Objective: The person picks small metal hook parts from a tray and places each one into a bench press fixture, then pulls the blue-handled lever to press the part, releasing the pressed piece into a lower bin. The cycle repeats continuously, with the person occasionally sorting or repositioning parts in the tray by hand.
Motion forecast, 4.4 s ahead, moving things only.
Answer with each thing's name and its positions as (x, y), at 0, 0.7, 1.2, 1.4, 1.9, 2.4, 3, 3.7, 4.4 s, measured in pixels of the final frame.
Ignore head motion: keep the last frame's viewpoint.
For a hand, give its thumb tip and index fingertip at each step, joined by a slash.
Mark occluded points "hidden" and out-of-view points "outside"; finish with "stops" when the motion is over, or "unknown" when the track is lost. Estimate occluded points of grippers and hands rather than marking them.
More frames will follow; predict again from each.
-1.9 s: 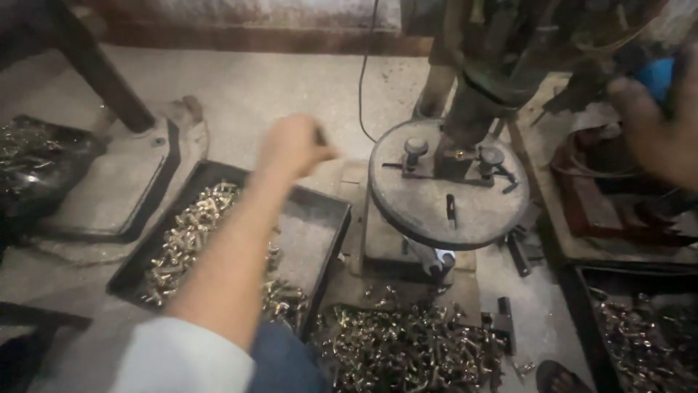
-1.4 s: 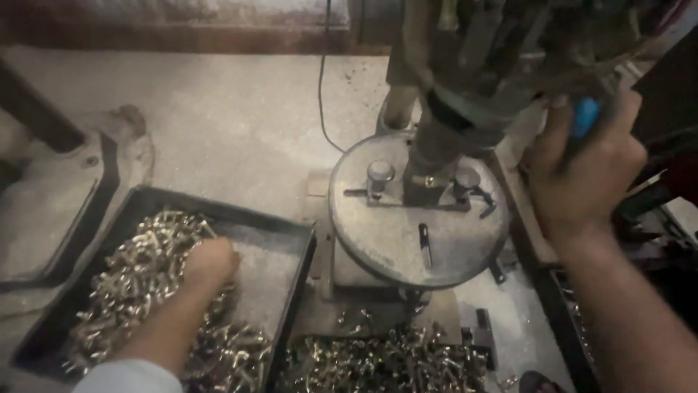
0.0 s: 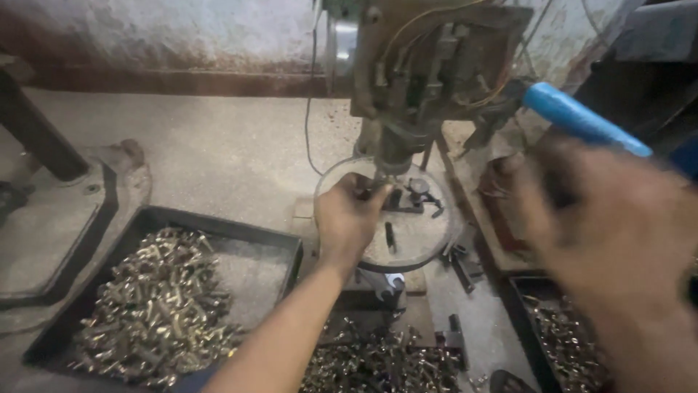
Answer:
blue-handled press lever: (587, 120) (506, 143) (501, 139) (585, 137) stops
small metal hook part: (387, 182) (397, 192) (397, 192) (397, 192) (407, 196) (447, 322) hidden hidden hidden
small metal hook part: hidden hidden hidden (213, 238) (270, 227) hidden hidden hidden (238, 175)
left hand: (388, 192)/(374, 187) (215, 244)/(203, 245) (219, 250)/(206, 253) (216, 232)/(202, 239) (237, 199)/(252, 206) (248, 285)/(248, 278) (197, 366)/(188, 352) (194, 386)/(192, 369) (231, 173)/(238, 179)
right hand: (516, 173)/(545, 153) (493, 137)/(517, 123) (510, 137)/(511, 138) (535, 157)/(503, 175) (395, 209)/(421, 215) (461, 343)/(468, 321) (368, 383)/(370, 375) outside/(377, 385) (399, 225)/(398, 213)

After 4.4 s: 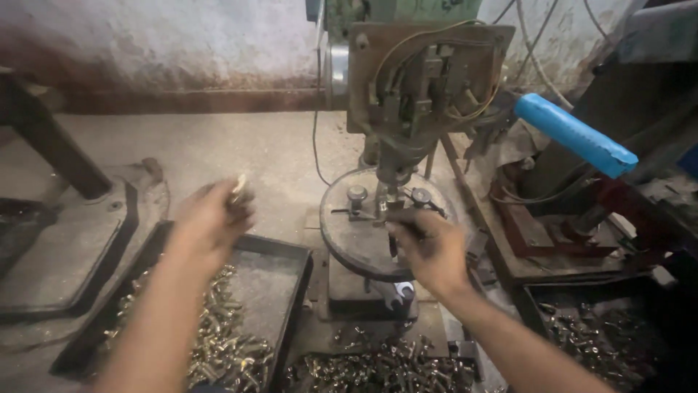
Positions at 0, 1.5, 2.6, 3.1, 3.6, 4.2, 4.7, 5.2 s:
blue-handled press lever: (575, 134) (493, 148) (587, 138) (585, 133) (551, 156) (522, 176) (580, 133) (580, 133)
small metal hook part: (239, 188) (280, 174) (373, 211) (394, 202) (401, 204) (401, 204) (395, 195) (412, 201)
small metal hook part: (385, 205) (392, 200) (397, 220) hidden hidden hidden hidden hidden
small metal hook part: hidden hidden hidden hidden hidden hidden (289, 197) (363, 201)
left hand: (230, 184)/(236, 190) (283, 181)/(286, 179) (362, 226)/(359, 217) (392, 206)/(364, 205) (241, 298)/(240, 288) (241, 319)/(245, 314) (287, 194)/(293, 189) (362, 215)/(356, 203)
right hand: (392, 230)/(391, 218) (479, 143)/(497, 131) (396, 234)/(420, 235) (576, 153)/(590, 122) (508, 167)/(503, 162) (541, 143)/(516, 151) (376, 212)/(407, 220) (393, 218)/(426, 220)

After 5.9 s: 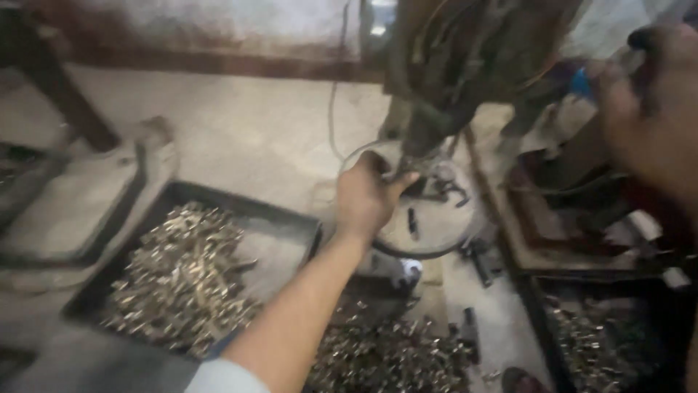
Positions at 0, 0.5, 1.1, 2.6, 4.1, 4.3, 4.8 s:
blue-handled press lever: (589, 83) (588, 115) (587, 148) (567, 114) (653, 87) (653, 87) (607, 112)
small metal hook part: hidden hidden (268, 206) (432, 161) (442, 173) hidden hidden
small metal hook part: hidden hidden hidden hidden (401, 162) (425, 161) (444, 172)
left hand: (410, 174)/(377, 170) (258, 266)/(260, 260) (272, 206)/(265, 195) (272, 191)/(264, 187) (396, 171)/(396, 158) (421, 173)/(416, 159) (348, 160)/(334, 161)

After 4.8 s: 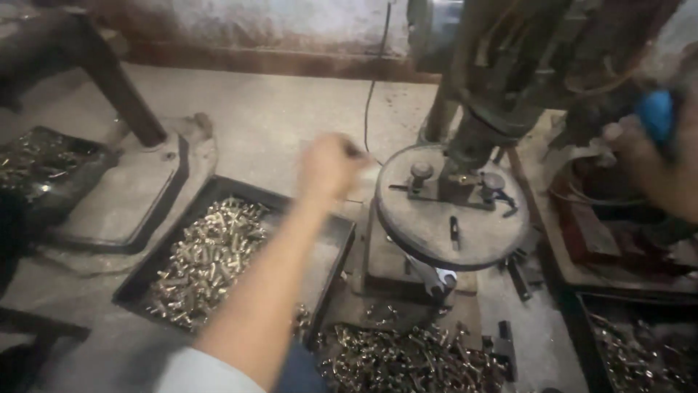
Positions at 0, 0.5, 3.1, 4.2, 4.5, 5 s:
blue-handled press lever: (657, 116) hidden hidden outside outside outside
small metal hook part: hidden hidden (475, 174) (452, 168) hidden hidden
small metal hook part: hidden hidden hidden (418, 163) (454, 165) (456, 160)
left hand: (367, 161)/(352, 161) (253, 206)/(249, 207) (268, 235)/(260, 232) (409, 174)/(409, 163) (450, 180)/(447, 167) (450, 166)/(426, 168)
right hand: (603, 140)/(634, 105) (574, 144)/(582, 145) unknown

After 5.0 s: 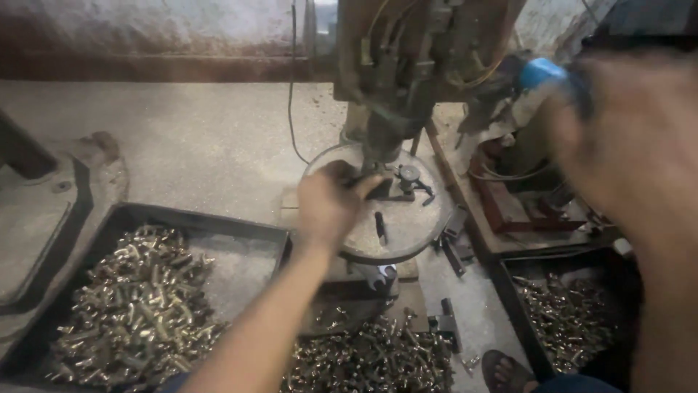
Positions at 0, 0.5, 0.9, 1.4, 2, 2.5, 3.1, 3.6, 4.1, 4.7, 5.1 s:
blue-handled press lever: (556, 80) (497, 121) (492, 121) (600, 86) (600, 86) (558, 80) (479, 121) (528, 139) (581, 113) stops
small metal hook part: hidden hidden hidden (205, 205) (373, 182) (382, 176) (375, 173) (375, 173) (384, 180) (422, 265) (421, 270)
left hand: (374, 178)/(353, 182) (192, 303)/(192, 296) (197, 324)/(196, 315) (190, 199)/(202, 203) (365, 202)/(365, 186) (371, 178)/(353, 183) (194, 334)/(193, 323) unknown
right hand: (570, 94)/(611, 70) (477, 120)/(498, 108) (477, 117)/(499, 106) (389, 195)/(414, 191) (413, 253)/(435, 228) (523, 116)/(569, 107) (463, 117)/(484, 96) (537, 134)/(493, 146) (367, 192)/(393, 199) (420, 296)/(412, 241) (419, 299)/(407, 249)

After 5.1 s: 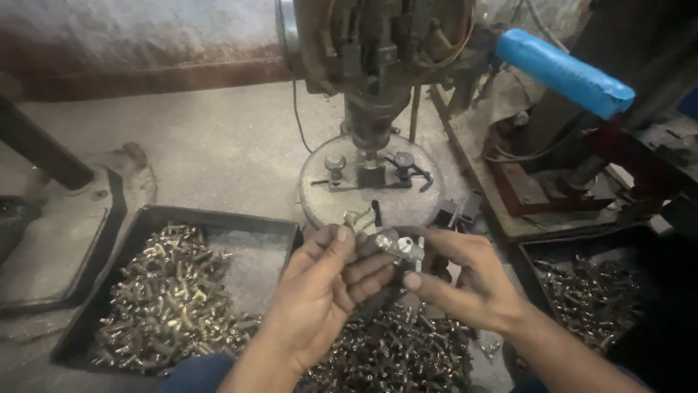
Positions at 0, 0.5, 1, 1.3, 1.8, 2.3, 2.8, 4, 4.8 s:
small metal hook part: (401, 247) (398, 250) (403, 256) (406, 257) (407, 257) (402, 260) (402, 260) (380, 258) (380, 256)
small metal hook part: (359, 222) (357, 225) (364, 230) (366, 230) (364, 228) (359, 226) (366, 234) (354, 220) (338, 213)
left hand: (341, 233)/(356, 235) (340, 235)/(358, 239) (343, 239)/(362, 244) (345, 240)/(366, 244) (345, 239)/(363, 240) (344, 239)/(358, 241) (351, 243)/(364, 247) (354, 239)/(362, 242) (332, 230)/(346, 228)
right hand: (410, 278)/(399, 231) (411, 280)/(401, 242) (426, 279)/(408, 265) (426, 278)/(405, 266) (423, 288)/(402, 258) (410, 294)/(404, 261) (413, 283)/(413, 277) (387, 288)/(390, 293) (396, 279)/(398, 267)

